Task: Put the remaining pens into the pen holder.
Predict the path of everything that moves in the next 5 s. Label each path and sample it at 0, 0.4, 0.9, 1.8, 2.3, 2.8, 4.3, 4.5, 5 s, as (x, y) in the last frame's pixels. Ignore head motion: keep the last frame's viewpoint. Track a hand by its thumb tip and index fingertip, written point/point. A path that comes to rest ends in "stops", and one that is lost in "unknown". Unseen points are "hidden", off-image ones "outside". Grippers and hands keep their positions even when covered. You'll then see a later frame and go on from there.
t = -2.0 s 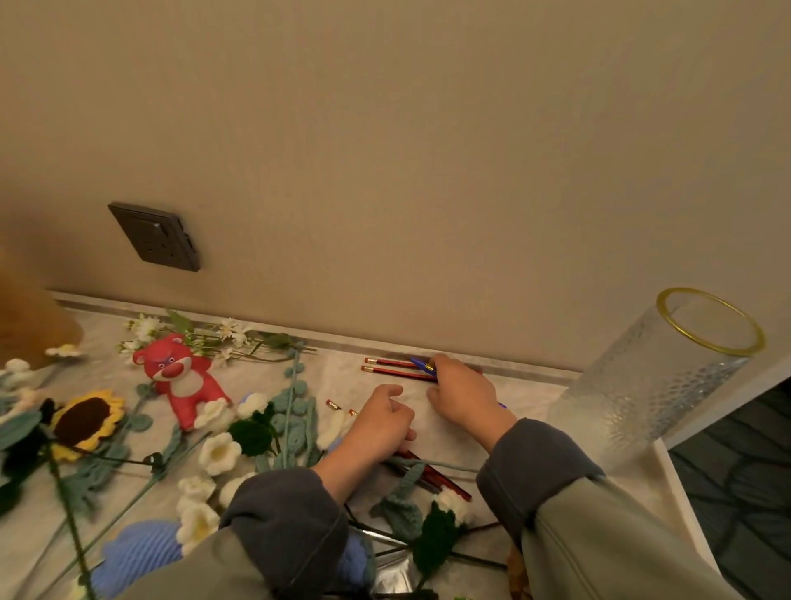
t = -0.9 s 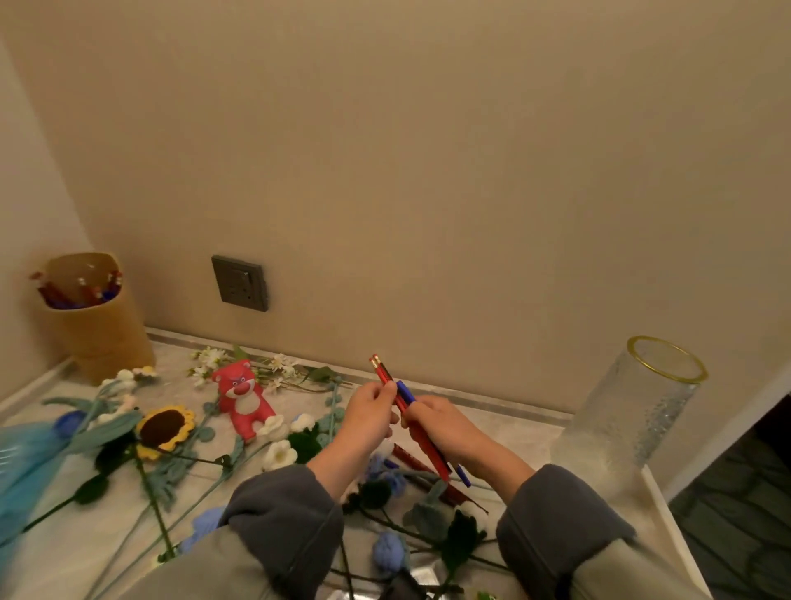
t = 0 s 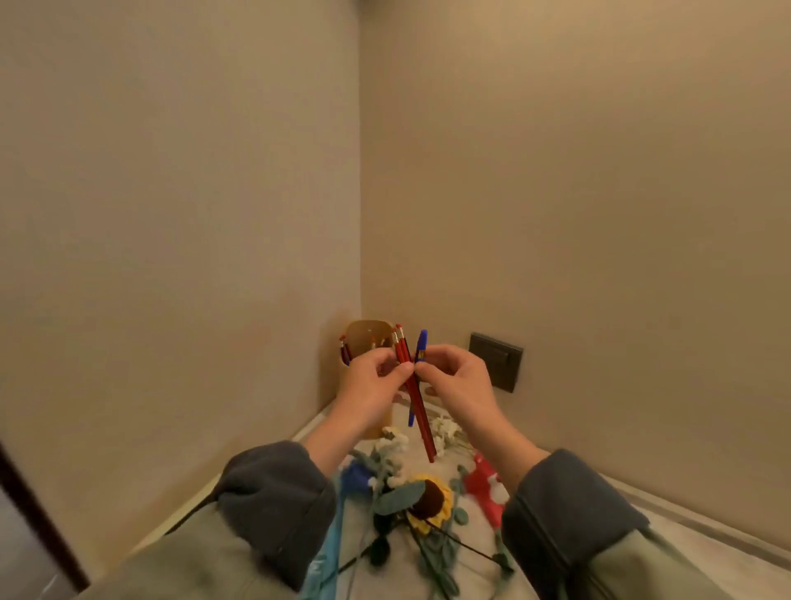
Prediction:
bunch of red pencils and a blue pen: (415, 390) (357, 321) (363, 352) hidden hidden hidden hidden hidden hidden
bunch of red pencils and a blue pen: outside outside outside outside outside outside (653, 526) (615, 490) (440, 364)
left hand: (409, 362)/(416, 362) (355, 298)/(363, 290) (353, 341)/(355, 324) (568, 474)/(568, 455) (688, 590)/(697, 574) outside/(690, 584) (674, 515)/(679, 506) (638, 486)/(647, 473) (446, 354)/(444, 339)
right hand: (416, 364)/(412, 353) (367, 300)/(360, 288) (373, 339)/(368, 324) (592, 486)/(584, 480) outside/(700, 573) outside (685, 527)/(664, 517) (642, 494)/(633, 498) (445, 359)/(436, 365)

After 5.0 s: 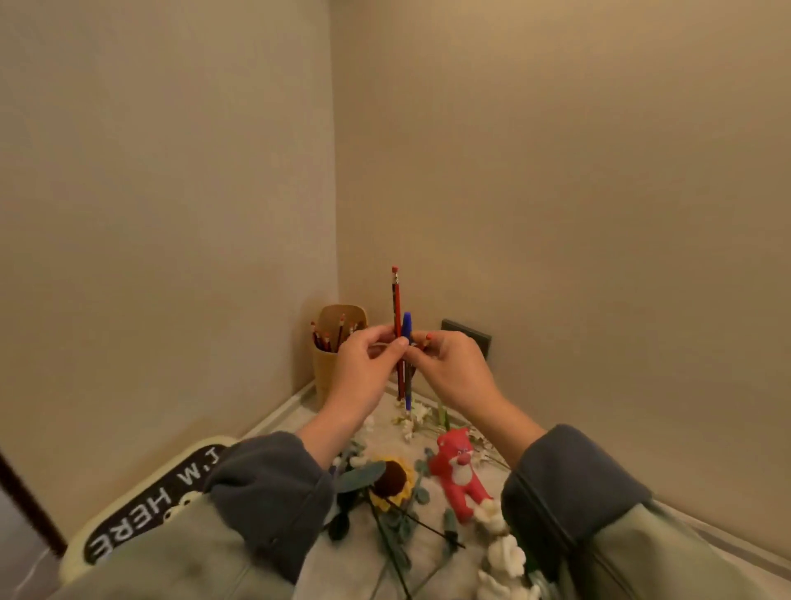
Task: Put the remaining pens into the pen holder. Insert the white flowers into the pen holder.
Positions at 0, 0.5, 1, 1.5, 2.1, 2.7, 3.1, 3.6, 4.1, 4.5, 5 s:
bunch of red pencils and a blue pen: (403, 349) (337, 282) (347, 339) hidden hidden hidden hidden hidden hidden hidden hidden
short white flower sprig: (430, 417) (430, 417) (430, 417) (430, 417) (430, 417) (430, 417) (438, 426) (440, 413) (413, 395) (404, 407) (407, 389)
long white flower sprig: (463, 435) (463, 435) (463, 435) (463, 435) (463, 435) (463, 435) (463, 435) (463, 435) (463, 435) (468, 445) (474, 455)
left hand: (404, 339)/(403, 324) (324, 266)/(328, 255) (317, 312)/(326, 296) (344, 347)/(356, 334) (398, 468)/(404, 449) (454, 446)/(454, 421) (468, 427)/(478, 430) (465, 425)/(475, 440) (441, 395)/(451, 406) (433, 400)/(442, 408) (429, 384)/(445, 396)
right hand: (400, 344)/(392, 350) (325, 270)/(320, 267) (329, 335)/(346, 306) (367, 360)/(376, 337) (427, 469)/(423, 459) (490, 444)/(483, 437) (491, 462)/(484, 452) (485, 430)/(479, 427) (478, 412)/(470, 410) (479, 450)/(471, 432) (491, 454)/(486, 450)

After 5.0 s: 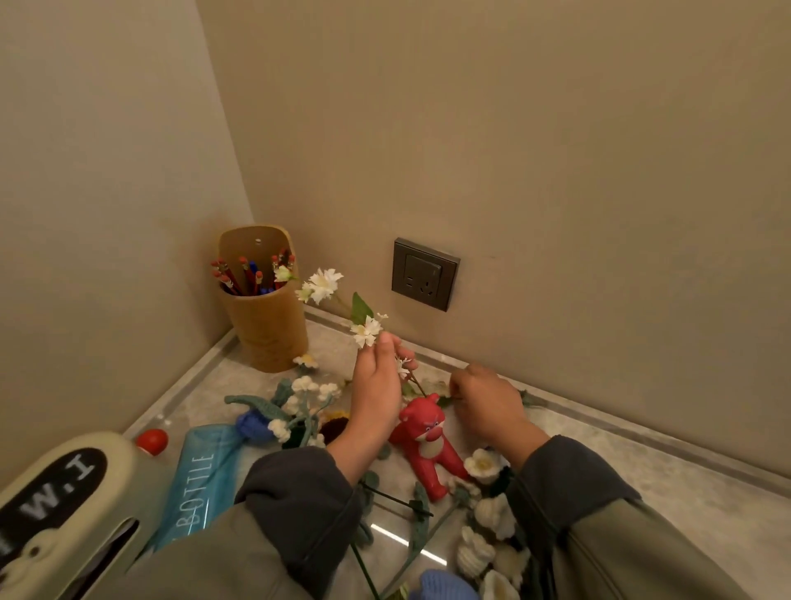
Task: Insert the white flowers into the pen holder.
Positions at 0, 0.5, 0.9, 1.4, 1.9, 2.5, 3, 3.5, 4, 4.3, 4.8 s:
short white flower sprig: (360, 325) (343, 314) (321, 296) (326, 282) (224, 242) (136, 100) (187, 171) (221, 228) (211, 210) stops
long white flower sprig: (440, 392) (448, 390) (444, 334) (373, 291) (277, 225) (257, 63) (280, 151) (295, 219) (284, 209) stops
left hand: (383, 332)/(405, 345) (367, 333)/(389, 328) (344, 322)/(374, 311) (345, 311)/(354, 299) (220, 263)/(221, 259) (120, 109)/(100, 63) (196, 183)/(182, 161) (218, 241)/(215, 216) (227, 276)/(192, 256) (251, 290)/(230, 276) (257, 284)/(227, 262)
right hand: (460, 395)/(454, 390) (463, 389)/(458, 383) (457, 347)/(464, 345) (375, 352)/(358, 359) (260, 272)/(252, 276) (237, 89)/(222, 94) (268, 169)/(265, 163) (281, 236)/(288, 230) (294, 287)/(320, 261) (276, 324)/(290, 277) (273, 309)/(284, 258)

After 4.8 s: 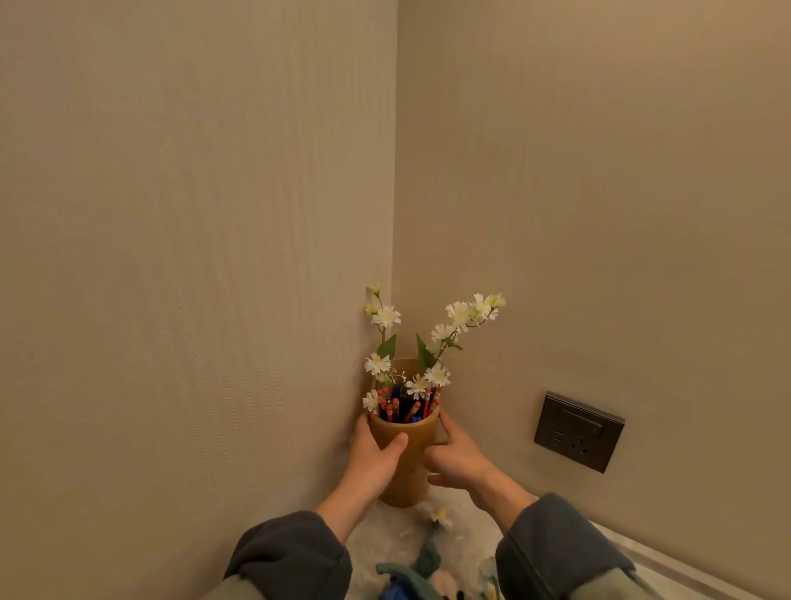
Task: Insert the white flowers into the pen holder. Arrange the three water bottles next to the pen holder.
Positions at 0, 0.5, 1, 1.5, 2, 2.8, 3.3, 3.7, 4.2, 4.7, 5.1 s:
clear bottle with black cap: hidden hidden hidden hidden hidden hidden hidden outside (567, 547) (487, 463) (471, 454)
left hand: (405, 431)/(370, 404) (405, 455)/(372, 410) (424, 476)/(406, 446) outside outside unknown
right hand: (419, 457)/(423, 402) (409, 466)/(417, 415) (452, 486)/(459, 440) outside outside unknown

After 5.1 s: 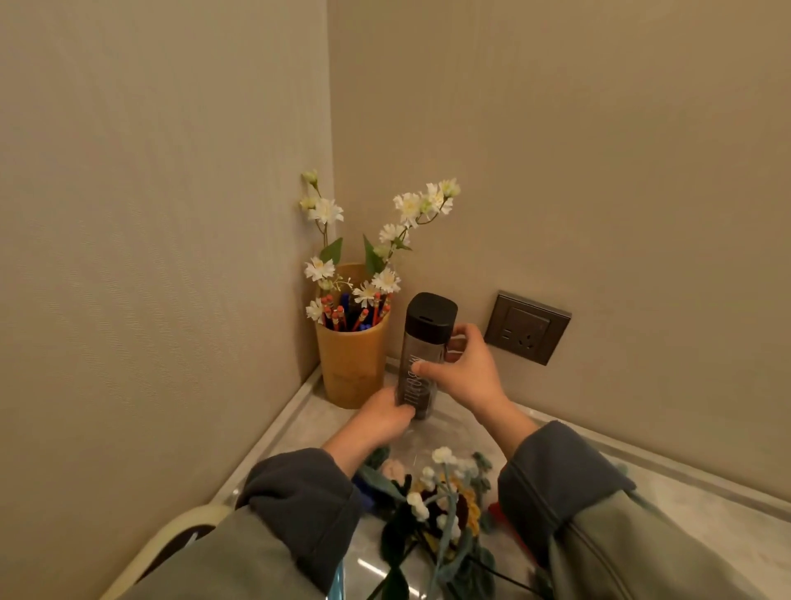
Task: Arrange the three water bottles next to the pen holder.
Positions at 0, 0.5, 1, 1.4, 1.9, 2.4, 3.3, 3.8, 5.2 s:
clear bottle with black cap: (423, 356) (410, 346) stops
blue water bottle: (336, 585) (336, 585) (336, 585) (336, 585) outside (415, 527) (479, 361) (466, 362) (449, 361)
left hand: (413, 407)/(420, 394) (418, 403)/(423, 401) (407, 386)/(393, 359) (331, 493)/(321, 450) (321, 573)/(312, 548) (383, 465)/(366, 451) (445, 386)/(392, 369) (445, 403)/(443, 385) (435, 412)/(432, 393)
right hand: (411, 365)/(443, 333) (400, 354)/(428, 321) (425, 370)/(449, 332) (354, 518)/(359, 484) outside/(327, 569) (414, 557)/(401, 496) (510, 363)/(539, 323) (475, 362)/(487, 312) (449, 372)/(470, 334)

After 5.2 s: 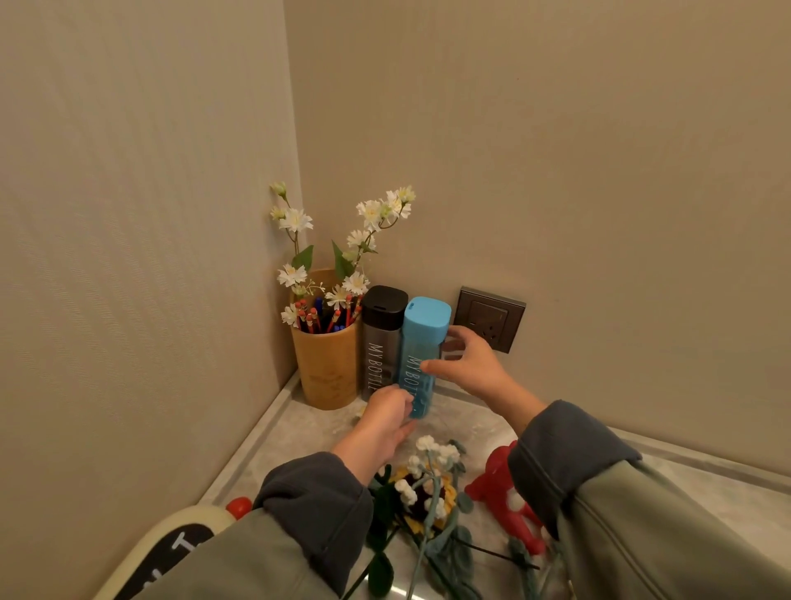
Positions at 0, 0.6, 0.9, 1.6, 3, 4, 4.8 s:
green water bottle: hidden hidden hidden outside hidden outside (539, 391)
left hand: (410, 404)/(406, 388) (409, 406)/(408, 393) (416, 388)/(415, 379) (669, 509)/(690, 505) outside (764, 554)/(774, 523) (495, 398)/(495, 360)
right hand: (420, 365)/(438, 329) (417, 376)/(437, 336) (430, 372)/(452, 337) (749, 537)/(751, 507) outside (770, 553)/(730, 469) (533, 386)/(533, 348)

